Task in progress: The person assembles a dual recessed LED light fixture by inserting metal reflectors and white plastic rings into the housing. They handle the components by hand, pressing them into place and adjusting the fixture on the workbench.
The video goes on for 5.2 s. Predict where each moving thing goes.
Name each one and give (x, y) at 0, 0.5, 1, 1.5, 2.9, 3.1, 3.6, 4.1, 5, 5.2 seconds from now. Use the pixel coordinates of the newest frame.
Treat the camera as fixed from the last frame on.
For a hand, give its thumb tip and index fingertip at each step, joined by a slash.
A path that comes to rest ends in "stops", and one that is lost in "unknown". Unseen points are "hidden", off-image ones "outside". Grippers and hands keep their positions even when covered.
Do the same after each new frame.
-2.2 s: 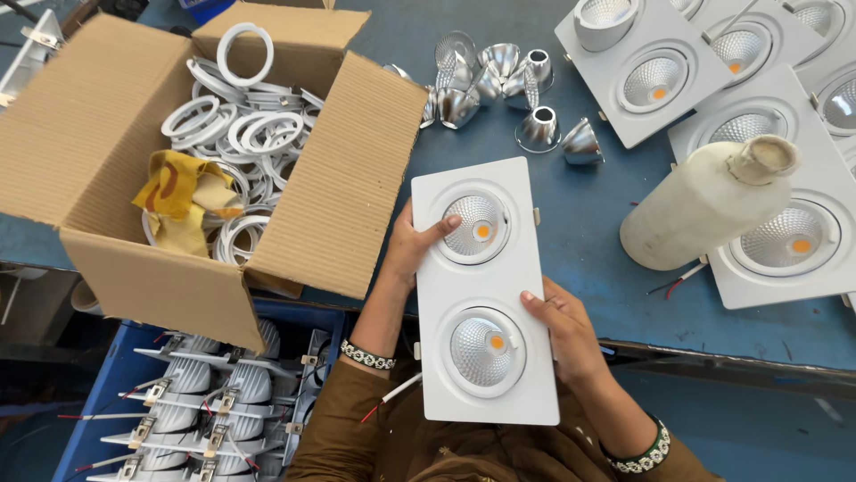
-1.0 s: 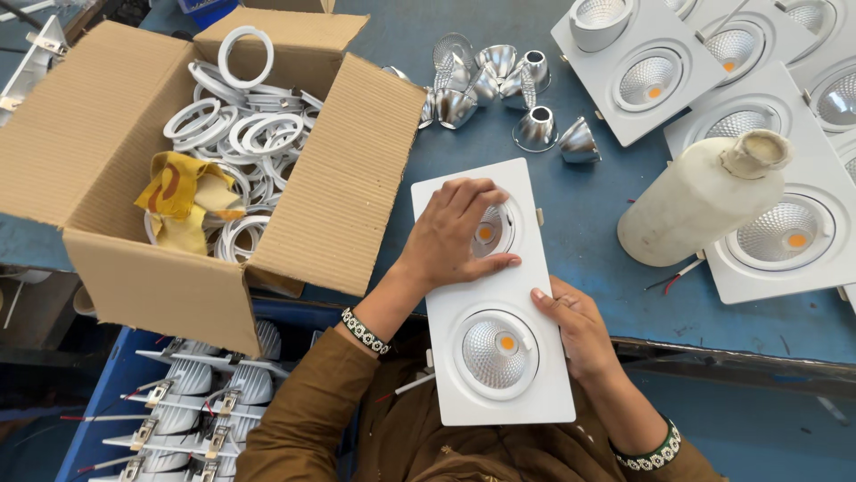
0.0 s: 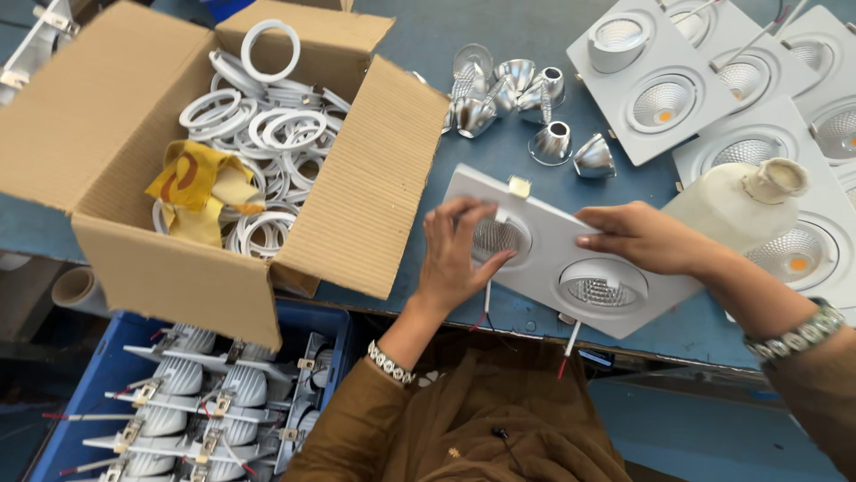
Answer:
white dual recessed light fixture: (562, 257) (560, 253) (556, 256) (551, 257) (552, 259) (544, 259) (546, 264) stops
left hand: (518, 253)/(494, 201) (517, 256)/(489, 201) (526, 258)/(480, 204) (482, 287)/(480, 260) (463, 278)/(455, 284) (462, 294)/(452, 316) (499, 238)/(479, 206) (498, 238)/(480, 211) (524, 255)/(478, 210) (524, 252)/(478, 212)
right hand: (577, 234)/(570, 223) (564, 223)/(573, 207) (559, 219)/(570, 213) (555, 222)/(568, 214) (559, 224)/(574, 215) (556, 225)/(571, 215) (563, 218)/(566, 215) (561, 228)/(576, 216) stops

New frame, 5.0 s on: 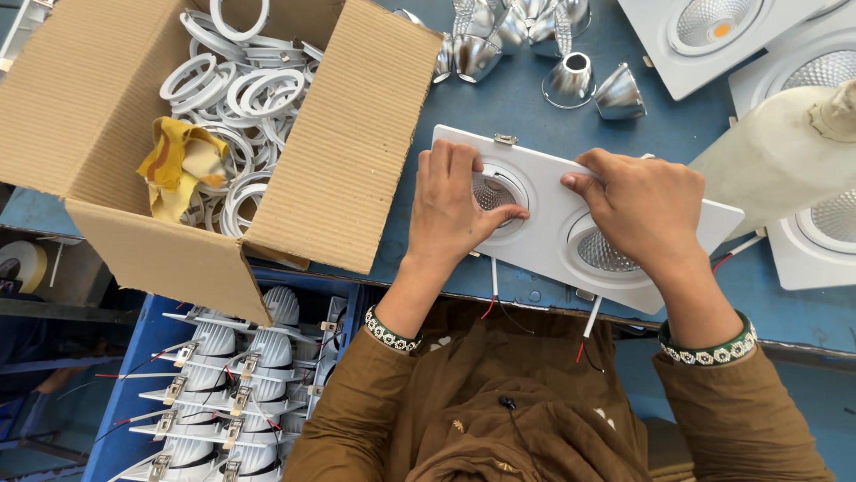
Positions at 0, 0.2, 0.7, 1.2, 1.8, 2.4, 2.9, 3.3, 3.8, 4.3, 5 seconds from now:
white dual recessed light fixture: (562, 221) (561, 221) (555, 223) (562, 227) (556, 221) (550, 221) (549, 221) (547, 220) (554, 218) (554, 209) (545, 216)
left hand: (529, 212)/(475, 164) (529, 209)/(475, 167) (521, 196)/(476, 173) (508, 189)/(514, 180) (510, 180)/(505, 180) (513, 184)/(508, 180) (506, 181)/(503, 184) (504, 176)/(503, 182) (504, 192)/(522, 174) (459, 215)/(447, 207) (483, 224)/(458, 202)
right hand: (565, 175)/(584, 167) (564, 177)/(584, 168) (564, 177)/(581, 169) (564, 187)/(583, 178) (560, 187)/(580, 183) (556, 190)/(577, 183) (556, 190)/(579, 183) (553, 189)/(574, 182) (554, 181)/(575, 167) (559, 175)/(580, 165) (550, 202)/(572, 188)

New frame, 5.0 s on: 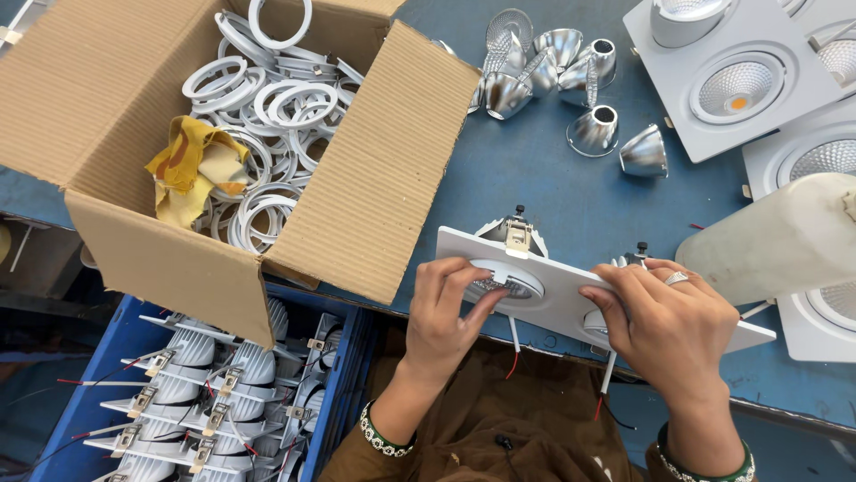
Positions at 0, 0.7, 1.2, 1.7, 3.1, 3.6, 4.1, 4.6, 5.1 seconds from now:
left hand: (505, 292)/(482, 270) (512, 286)/(485, 268) (516, 292)/(490, 262) (513, 288)/(488, 252) (495, 260)/(487, 253) (506, 265)/(489, 249) (513, 266)/(488, 254) (502, 263)/(475, 258) (519, 282)/(478, 255)
right hand: (581, 282)/(606, 271) (584, 272)/(604, 268) (576, 262)/(599, 253) (552, 308)/(471, 230) unknown

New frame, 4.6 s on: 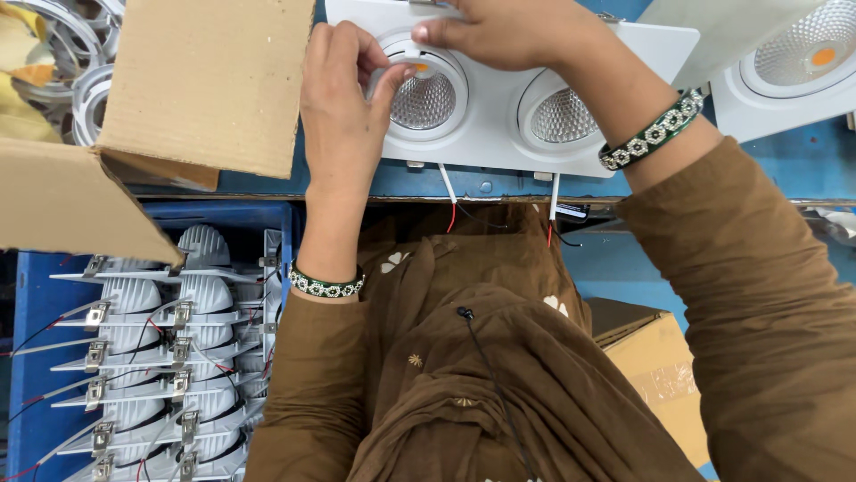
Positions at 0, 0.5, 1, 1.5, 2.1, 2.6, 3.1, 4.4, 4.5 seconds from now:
white dual recessed light fixture: (498, 91) (493, 94) (486, 96) (481, 96) (484, 95) (477, 96) (480, 93) (466, 108) (469, 104)
open cardboard box of white rings: (74, 56) (74, 56) (74, 56) (74, 56) (74, 56) (74, 56) (74, 56) outside outside
left hand: (411, 64)/(375, 59) (438, 87)/(378, 54) (443, 62)/(381, 40) (426, 64)/(372, 38) (426, 65)/(373, 29) (408, 190)/(368, 152) (143, 205)/outside outside (75, 53)/(53, 35)
right hand: (419, 27)/(440, 20) (413, 34)/(434, 24) (395, 26)/(422, 29) (397, 29)/(427, 15) (402, 26)/(425, 17) (381, 25)/outside (398, 16)/outside (397, 33)/outside (391, 26)/outside

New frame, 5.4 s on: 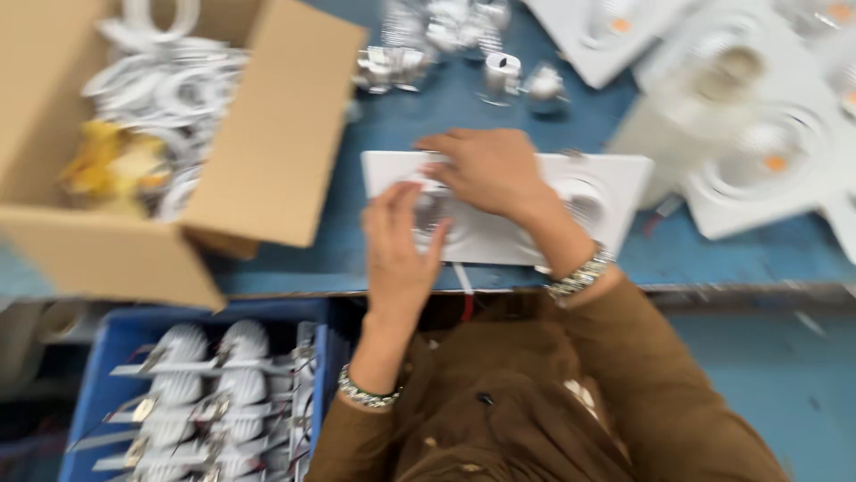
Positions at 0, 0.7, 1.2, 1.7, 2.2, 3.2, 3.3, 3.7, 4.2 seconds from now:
white dual recessed light fixture: (506, 208) (500, 194) (500, 198) (480, 191) (484, 198) (498, 211) (494, 212) (478, 203) (478, 202)
left hand: (445, 223)/(418, 184) (456, 207)/(422, 186) (458, 211)/(417, 189) (441, 210)/(410, 187) (428, 212)/(409, 190) (435, 168)/(418, 148) (433, 177)/(413, 156) (430, 179)/(405, 161) (426, 175)/(400, 161)
right hand: (430, 172)/(423, 146) (429, 159)/(435, 139) (427, 163)/(439, 142) (425, 175)/(443, 126) (427, 180)/(440, 132) (441, 196)/(442, 153) (459, 197)/(455, 175) (469, 212)/(460, 202) (459, 199)/(457, 197)

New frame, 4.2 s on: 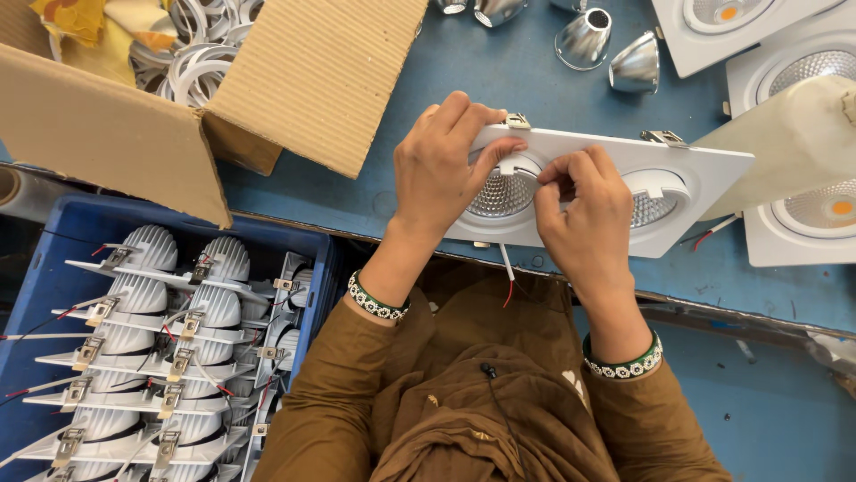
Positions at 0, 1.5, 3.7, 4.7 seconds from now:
white dual recessed light fixture: (578, 190) (578, 197) (572, 203) (561, 184)
left hand: (526, 142)/(497, 116) (504, 201)/(487, 167) (503, 192)/(479, 169) (488, 171)/(457, 122)
right hand: (550, 180)/(549, 176) (541, 153)/(544, 115) (514, 148)/(530, 141) (567, 103)/(578, 116)

